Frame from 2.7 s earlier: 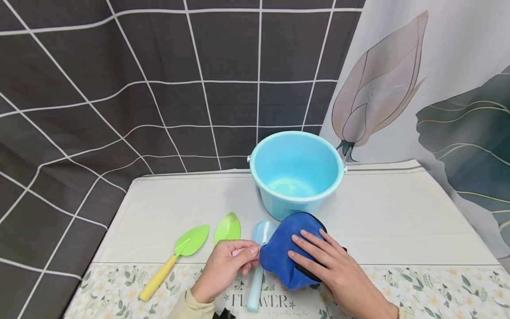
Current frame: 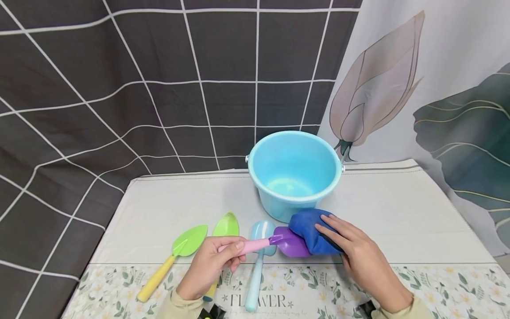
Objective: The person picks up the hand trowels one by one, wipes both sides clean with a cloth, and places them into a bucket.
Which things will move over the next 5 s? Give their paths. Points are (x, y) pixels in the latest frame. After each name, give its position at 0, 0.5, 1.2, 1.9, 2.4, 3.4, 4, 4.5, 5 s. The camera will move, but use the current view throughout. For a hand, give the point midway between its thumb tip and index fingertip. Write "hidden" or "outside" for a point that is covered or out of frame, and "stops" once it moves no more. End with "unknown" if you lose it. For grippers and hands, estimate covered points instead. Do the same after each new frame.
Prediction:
purple trowel with pink handle: (268, 242) (264, 241) (237, 216) (253, 168) (265, 163) (271, 180) (273, 177) (274, 182) (276, 186)
blue cloth: (317, 232) (324, 227) (329, 226) (329, 226) (328, 227) stops
left hand: (249, 245) (246, 245) (214, 219) (236, 169) (256, 159) (272, 168) (276, 175) (285, 181) (280, 176)
right hand: (335, 238) (344, 233) (348, 232) (348, 232) (347, 233) (344, 235) stops

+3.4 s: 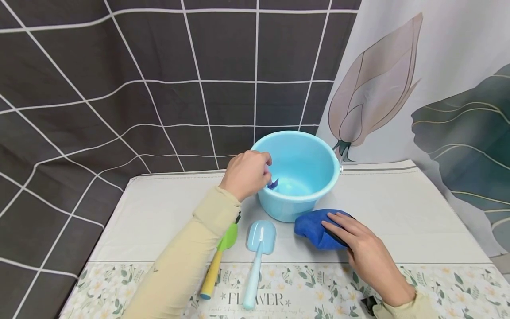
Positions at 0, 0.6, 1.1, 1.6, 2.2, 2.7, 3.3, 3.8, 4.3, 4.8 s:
left hand: (271, 168) (275, 174) (284, 181) (278, 175) (217, 174) (184, 208) (162, 254) (163, 267) (165, 273) (164, 279)

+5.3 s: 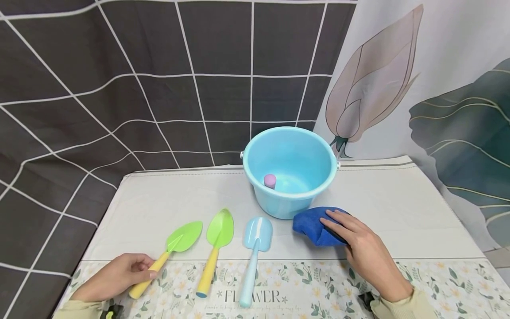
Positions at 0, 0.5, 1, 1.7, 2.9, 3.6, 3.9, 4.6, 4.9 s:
green trowel with yellow handle: (168, 253) (168, 251) (170, 245) (185, 239) (222, 241) (230, 237) stops
left hand: (158, 275) (157, 273) (161, 267) (175, 259) (210, 258) (216, 251) (215, 248) (218, 244) (219, 240)

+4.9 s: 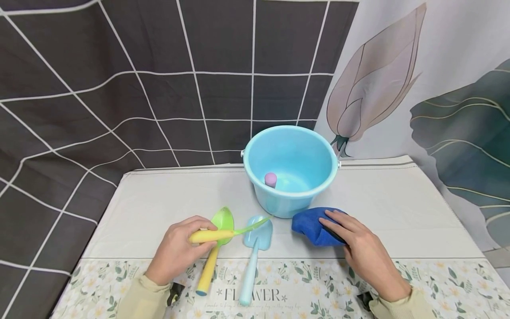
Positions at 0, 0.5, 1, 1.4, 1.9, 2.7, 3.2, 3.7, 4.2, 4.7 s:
blue cloth: (320, 227) (320, 227) (320, 226) (320, 226) (321, 224) (322, 219) (313, 223) (299, 234) (283, 243) (285, 245)
green trowel with yellow handle: (233, 233) (238, 232) (241, 231) (245, 234) (248, 229) (255, 230) (262, 232) (256, 235) (250, 239) (249, 240)
left hand: (220, 239) (225, 238) (226, 237) (229, 239) (230, 240) (237, 236) (246, 236) (251, 238) (254, 239) (254, 241)

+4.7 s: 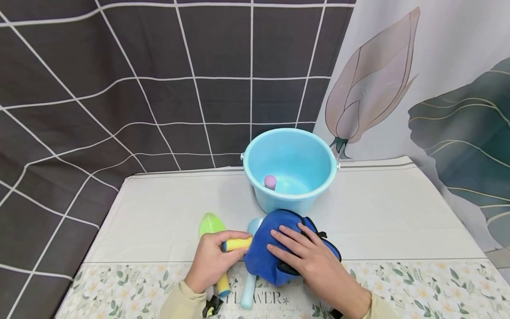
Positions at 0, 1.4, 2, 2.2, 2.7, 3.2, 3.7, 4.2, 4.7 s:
blue cloth: (285, 247) (301, 244) (313, 238) (316, 235) (319, 229) (315, 226) (305, 228) (285, 241) (287, 247)
green trowel with yellow handle: (249, 243) (264, 243) (267, 241) (266, 239) (262, 237) (263, 238) (265, 240) (248, 241) (249, 242)
right hand: (286, 254) (302, 243) (317, 239) (322, 235) (336, 231) (335, 230) (322, 226) (302, 243) (287, 248)

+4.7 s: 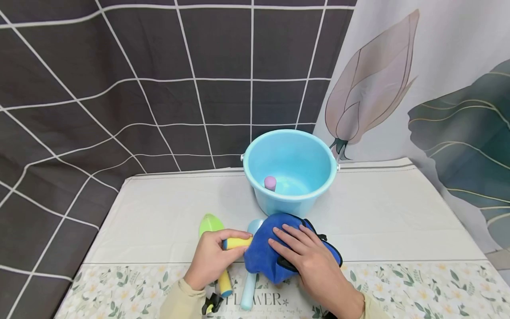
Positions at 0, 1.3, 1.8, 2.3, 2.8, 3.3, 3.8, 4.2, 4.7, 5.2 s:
blue cloth: (287, 248) (300, 244) (317, 236) (329, 229) (336, 228) stops
green trowel with yellow handle: (249, 243) (261, 246) (265, 245) (262, 245) (261, 247) (262, 243) (264, 242) (264, 245) (260, 250) (258, 252)
left hand: (254, 243) (252, 249) (248, 248) (242, 247) (237, 248) (243, 247) (245, 243) (246, 242) (244, 254) (243, 254)
right hand: (287, 249) (305, 243) (325, 234) (342, 229) (348, 227) stops

